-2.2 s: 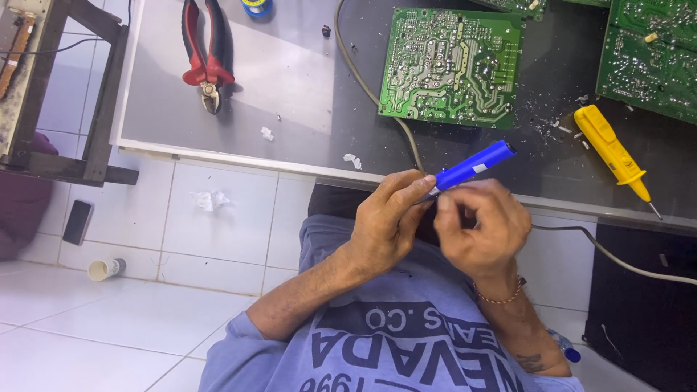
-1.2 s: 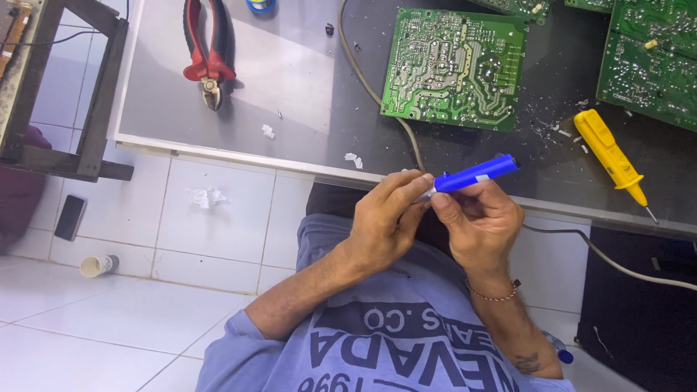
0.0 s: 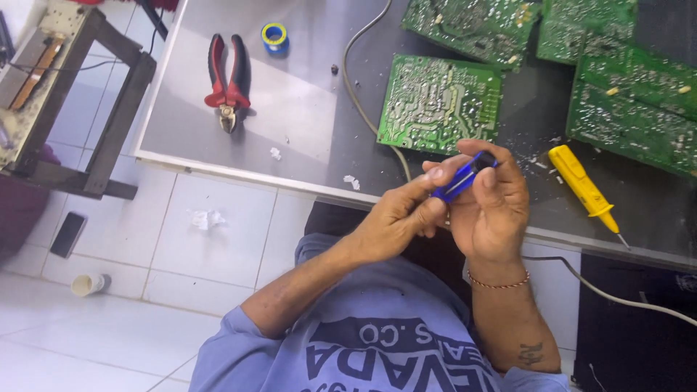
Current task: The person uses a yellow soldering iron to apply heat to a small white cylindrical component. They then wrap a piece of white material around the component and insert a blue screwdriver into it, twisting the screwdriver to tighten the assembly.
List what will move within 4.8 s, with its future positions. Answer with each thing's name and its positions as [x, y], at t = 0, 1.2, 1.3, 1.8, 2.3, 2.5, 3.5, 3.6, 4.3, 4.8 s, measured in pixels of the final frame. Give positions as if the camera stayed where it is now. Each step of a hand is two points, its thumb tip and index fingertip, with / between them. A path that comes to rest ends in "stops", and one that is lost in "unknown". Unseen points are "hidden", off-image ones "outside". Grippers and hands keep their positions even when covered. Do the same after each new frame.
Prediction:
blue and silver desoldering pump: [449, 189] [411, 165] [408, 168] [405, 172] [410, 164] [426, 160] [420, 140] [420, 144] stops
left hand: [443, 202]/[460, 183] [396, 98]/[415, 139] [397, 91]/[400, 156] [412, 104]/[394, 165] [390, 106]/[423, 134] [396, 101]/[448, 119] [426, 117]/[454, 77] [415, 111]/[457, 80] [428, 121]/[442, 58] [443, 148]/[452, 84]
right hand: [495, 171]/[469, 141] [441, 203]/[441, 176] [418, 208]/[432, 186] [427, 204]/[429, 214] [443, 182]/[422, 199] [450, 180]/[423, 199] [438, 180]/[414, 191] [439, 179]/[414, 187] [440, 173]/[411, 178] [443, 175]/[411, 184]

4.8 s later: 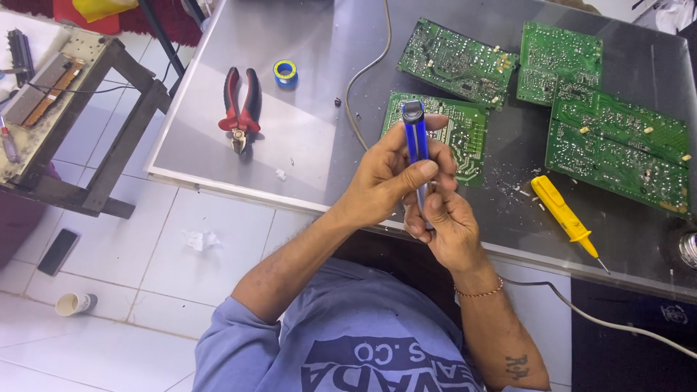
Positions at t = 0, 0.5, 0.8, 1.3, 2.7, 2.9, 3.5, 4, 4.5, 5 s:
blue and silver desoldering pump: [420, 166] [419, 166] [421, 171] [410, 170] [401, 177] [397, 187] [408, 186] [397, 190] [402, 196] [424, 182]
left hand: [436, 168]/[443, 115] [411, 114]/[445, 116] [426, 131]/[448, 104] [400, 118]/[425, 116] [389, 96]/[391, 145] [387, 102]/[391, 151] [387, 115]/[415, 146] [378, 118]/[394, 160] [388, 131]/[416, 152] [430, 185]/[444, 187]
right hand: [435, 194]/[407, 202] [432, 196]/[409, 200] [429, 200]/[421, 213] [425, 198]/[402, 208] [422, 213]/[403, 225] [421, 214]/[398, 232] [425, 209]/[404, 220] [408, 219]/[405, 222] [412, 215]/[402, 224] [432, 204]/[408, 229]

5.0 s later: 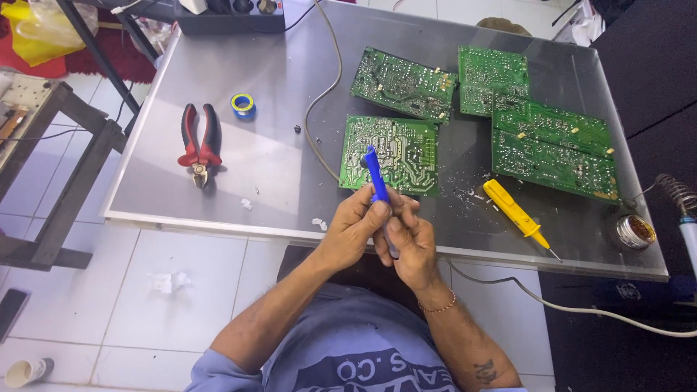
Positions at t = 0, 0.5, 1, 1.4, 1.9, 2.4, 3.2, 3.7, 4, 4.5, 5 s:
blue and silver desoldering pump: [381, 198] [397, 239] [383, 258] [386, 254] [388, 253] [388, 246] [392, 260] [388, 275] [390, 264] [389, 260] [393, 266]
left hand: [387, 200]/[400, 200] [406, 254]/[396, 240] [380, 266]/[372, 259] [381, 262]/[373, 253] [382, 259]/[373, 251] [383, 254]/[377, 240] [391, 267]/[391, 256] [385, 279]/[369, 289] [388, 272]/[373, 265] [382, 270]/[375, 259] [379, 275]/[375, 261]
right hand: [391, 218]/[372, 244] [445, 229]/[434, 198] [393, 263]/[389, 251] [390, 262]/[390, 252] [394, 261]/[394, 253] [391, 255]/[390, 234] [438, 248]/[406, 238] [401, 284]/[401, 260] [401, 261]/[403, 261] [401, 264]/[396, 248] [398, 280]/[397, 253]

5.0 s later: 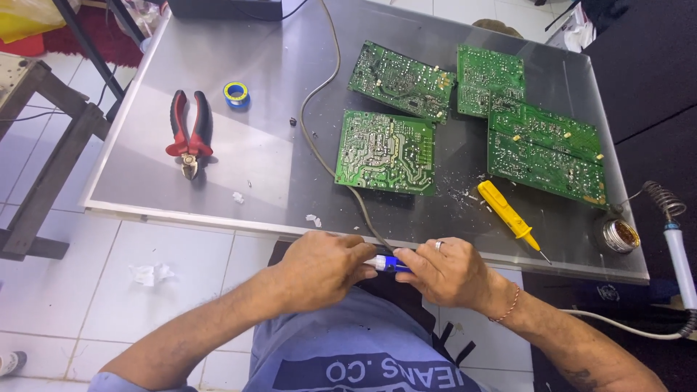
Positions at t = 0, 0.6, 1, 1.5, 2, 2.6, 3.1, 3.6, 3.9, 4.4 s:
blue and silver desoldering pump: [390, 265] [384, 254] [386, 261] [387, 242] [359, 175] [375, 232] [414, 280] [410, 263] [361, 207] [279, 139]
left hand: [376, 273]/[371, 259] [372, 261]/[360, 254] [374, 265]/[362, 260] [378, 249]/[368, 239] [353, 187]/[360, 176] [374, 230]/[377, 246] [406, 291]/[412, 304] [413, 272]/[401, 271] [364, 218]/[379, 204] [282, 145]/[296, 137]
right hand: [395, 278]/[395, 252] [387, 264]/[382, 238] [387, 274]/[393, 256] [388, 251]/[392, 240] [465, 230]/[473, 200] [459, 257]/[471, 206] [474, 263]/[446, 293] [472, 221]/[451, 245] [512, 219]/[481, 192] [542, 236]/[550, 235]

